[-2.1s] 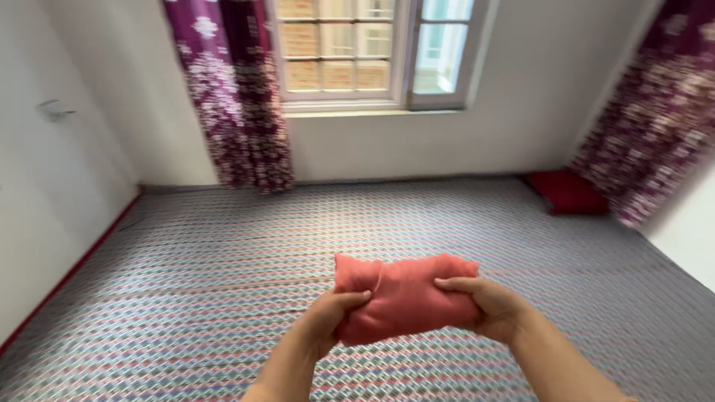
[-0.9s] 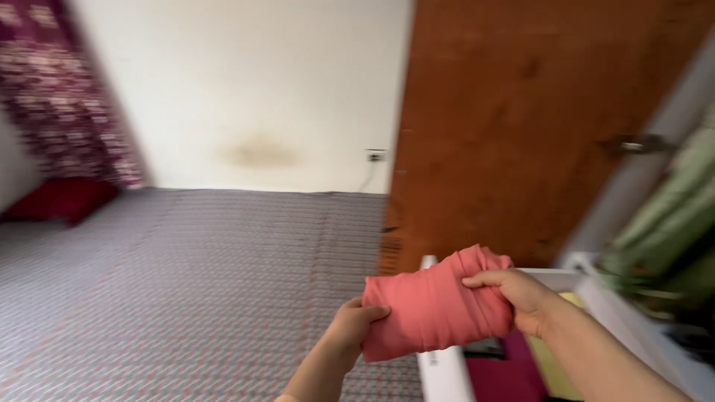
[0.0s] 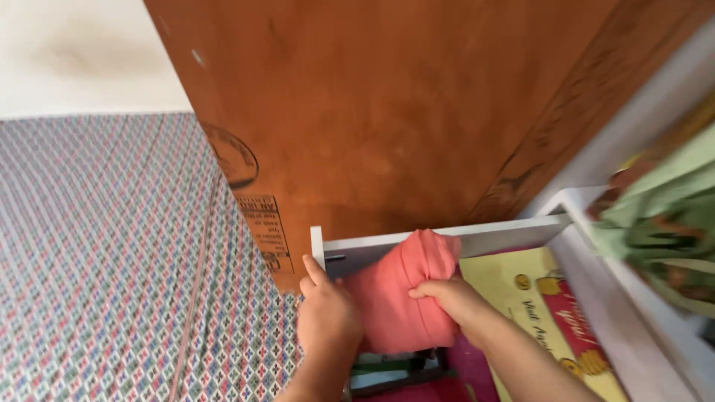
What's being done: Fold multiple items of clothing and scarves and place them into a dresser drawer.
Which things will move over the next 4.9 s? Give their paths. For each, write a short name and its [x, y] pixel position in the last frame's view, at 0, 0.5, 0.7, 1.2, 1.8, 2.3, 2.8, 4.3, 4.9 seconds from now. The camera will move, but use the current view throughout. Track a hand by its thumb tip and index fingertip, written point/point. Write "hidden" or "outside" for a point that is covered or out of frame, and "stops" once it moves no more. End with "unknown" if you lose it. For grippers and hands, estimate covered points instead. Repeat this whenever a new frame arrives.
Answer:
folded coral-pink cloth: [402, 297] [381, 308] [363, 306] [397, 303] [391, 310] [390, 310] [380, 304] [391, 345] hidden
left hand: [341, 282]/[300, 259] [323, 292]/[289, 255] [313, 285]/[287, 257] [341, 284]/[298, 256] [333, 292]/[299, 262] [332, 291]/[298, 261] [333, 289]/[299, 258] [277, 315]/[242, 300] unknown
right hand: [415, 289]/[409, 285] [410, 297]/[411, 293] [374, 311]/[385, 275] [378, 309]/[393, 275] [401, 291]/[420, 293] [405, 300]/[426, 303] [387, 320]/[409, 300] [348, 292]/[359, 264] unknown

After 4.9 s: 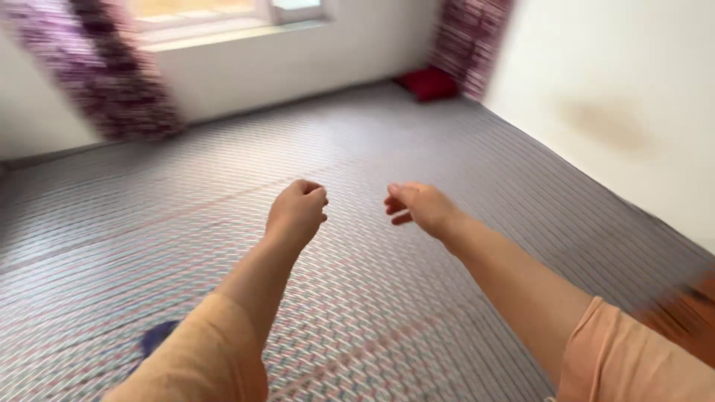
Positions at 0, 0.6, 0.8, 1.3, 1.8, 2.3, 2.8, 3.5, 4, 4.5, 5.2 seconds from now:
sheer navy scarf with gold stripes: [159, 337] [159, 337] [159, 337] [159, 337] [159, 337] [61, 400] outside outside outside [30, 124] [44, 141]
left hand: [323, 191]/[322, 193] outside outside outside outside outside outside outside outside outside outside
right hand: [394, 186]/[388, 205] outside/[7, 257] outside outside [112, 368]/[123, 371] [100, 388]/[110, 384] outside outside outside outside [57, 48]/[56, 46]

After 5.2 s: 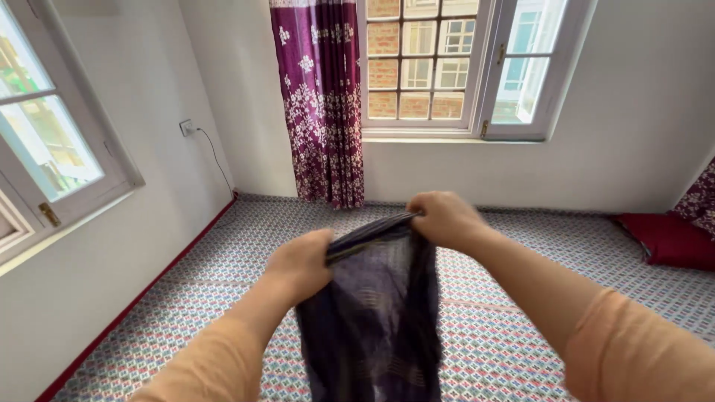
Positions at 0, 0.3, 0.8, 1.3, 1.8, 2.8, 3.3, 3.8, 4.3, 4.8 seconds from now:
sheer navy scarf with gold stripes: [372, 313] [371, 300] [362, 284] [359, 274] [382, 243] [404, 322] [370, 296] [362, 294] [376, 305] [375, 298]
left hand: [325, 262]/[325, 247] [302, 296]/[294, 293] [261, 260]/[245, 250] [263, 244]/[265, 245] [398, 293]/[375, 262] [393, 251]/[411, 269] [340, 199]/[347, 216] [248, 267]/[245, 262] [298, 230]/[288, 240] [248, 231]/[244, 245]
right hand: [412, 220]/[406, 213] [450, 181]/[445, 197] [468, 181]/[458, 209] [495, 144]/[480, 147] [390, 160]/[383, 164] [438, 254]/[406, 285] [457, 291]/[474, 297] [542, 160]/[534, 168] [475, 256]/[470, 261] [538, 180]/[531, 189]

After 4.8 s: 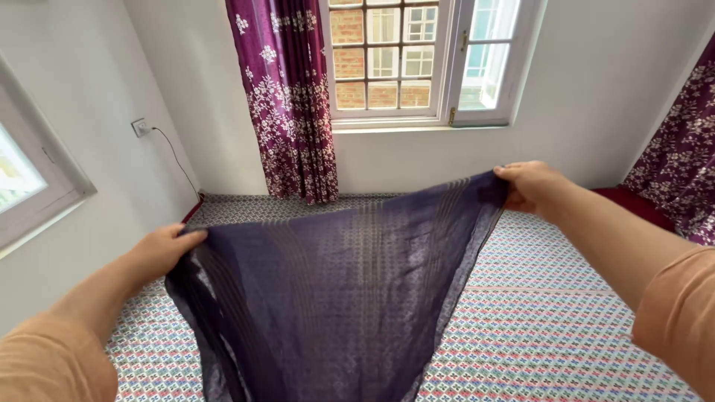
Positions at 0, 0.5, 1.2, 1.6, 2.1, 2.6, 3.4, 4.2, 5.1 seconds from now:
sheer navy scarf with gold stripes: [341, 296] [333, 306] [328, 343] [336, 333] [346, 339] [352, 335] [349, 322] [334, 258] [298, 214]
left hand: [204, 234]/[201, 249] [203, 252]/[199, 256] [142, 279]/[130, 286] [123, 303]/[140, 290] [93, 293]/[95, 303] [91, 280]/[98, 303] [46, 271]/[71, 272] outside outside
right hand: [497, 169]/[491, 177] [496, 146]/[491, 157] [515, 224]/[501, 219] [558, 190]/[551, 184] [570, 182]/[564, 182] [571, 180]/[569, 181] [590, 170]/[582, 169] [673, 124]/[689, 118] outside

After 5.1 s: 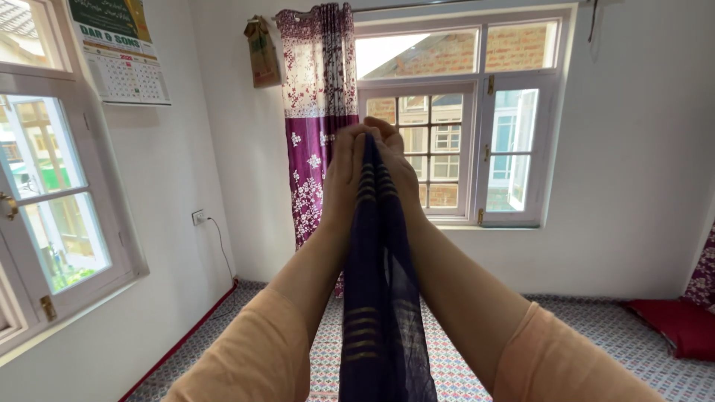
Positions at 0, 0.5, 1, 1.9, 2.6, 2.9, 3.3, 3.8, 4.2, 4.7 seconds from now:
sheer navy scarf with gold stripes: [378, 296] [377, 325] [344, 329] [260, 361] [267, 392] [278, 392] [314, 376] [335, 368] [334, 368] [336, 376]
left hand: [360, 142]/[359, 135] [377, 158]/[361, 160] [347, 154]/[331, 151] [156, 188]/[147, 197] [149, 207]/[137, 215] [175, 224]/[161, 229] [215, 264]/[182, 253] [224, 289]/[225, 278] [213, 289]/[214, 283] [238, 259]/[237, 257]
right hand: [380, 128]/[371, 122] [392, 182]/[386, 196] [369, 326]/[372, 315] [385, 239]/[379, 241] [399, 374]/[391, 346] [422, 367]/[442, 346] [443, 289]/[446, 281] [459, 259]/[465, 245] [462, 256]/[464, 256] [416, 250]/[408, 261]

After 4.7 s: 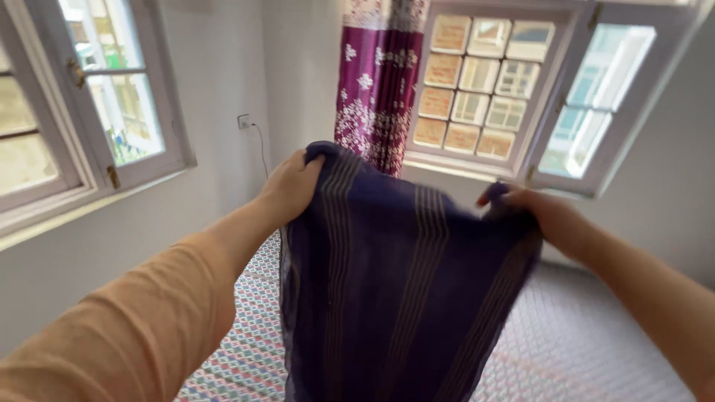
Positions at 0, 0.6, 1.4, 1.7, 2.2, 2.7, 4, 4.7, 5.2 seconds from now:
sheer navy scarf with gold stripes: [397, 285] [377, 305] [383, 270] [384, 268] [378, 314] [381, 273] [360, 296] [369, 319] [365, 325]
left hand: [319, 155]/[314, 154] [316, 245]/[281, 197] [287, 173]/[296, 182] [293, 122]/[299, 123] [328, 255]/[334, 267] [342, 170]/[354, 189] [313, 249]/[319, 250] [308, 246]/[298, 260] [310, 270]/[304, 273]
right hand: [509, 186]/[492, 195] [459, 217]/[463, 218] [495, 187]/[483, 193] [498, 158]/[486, 165] [451, 254]/[441, 264] [439, 273]/[432, 269] [466, 251]/[455, 258] [463, 262]/[461, 272] [461, 266]/[452, 275]

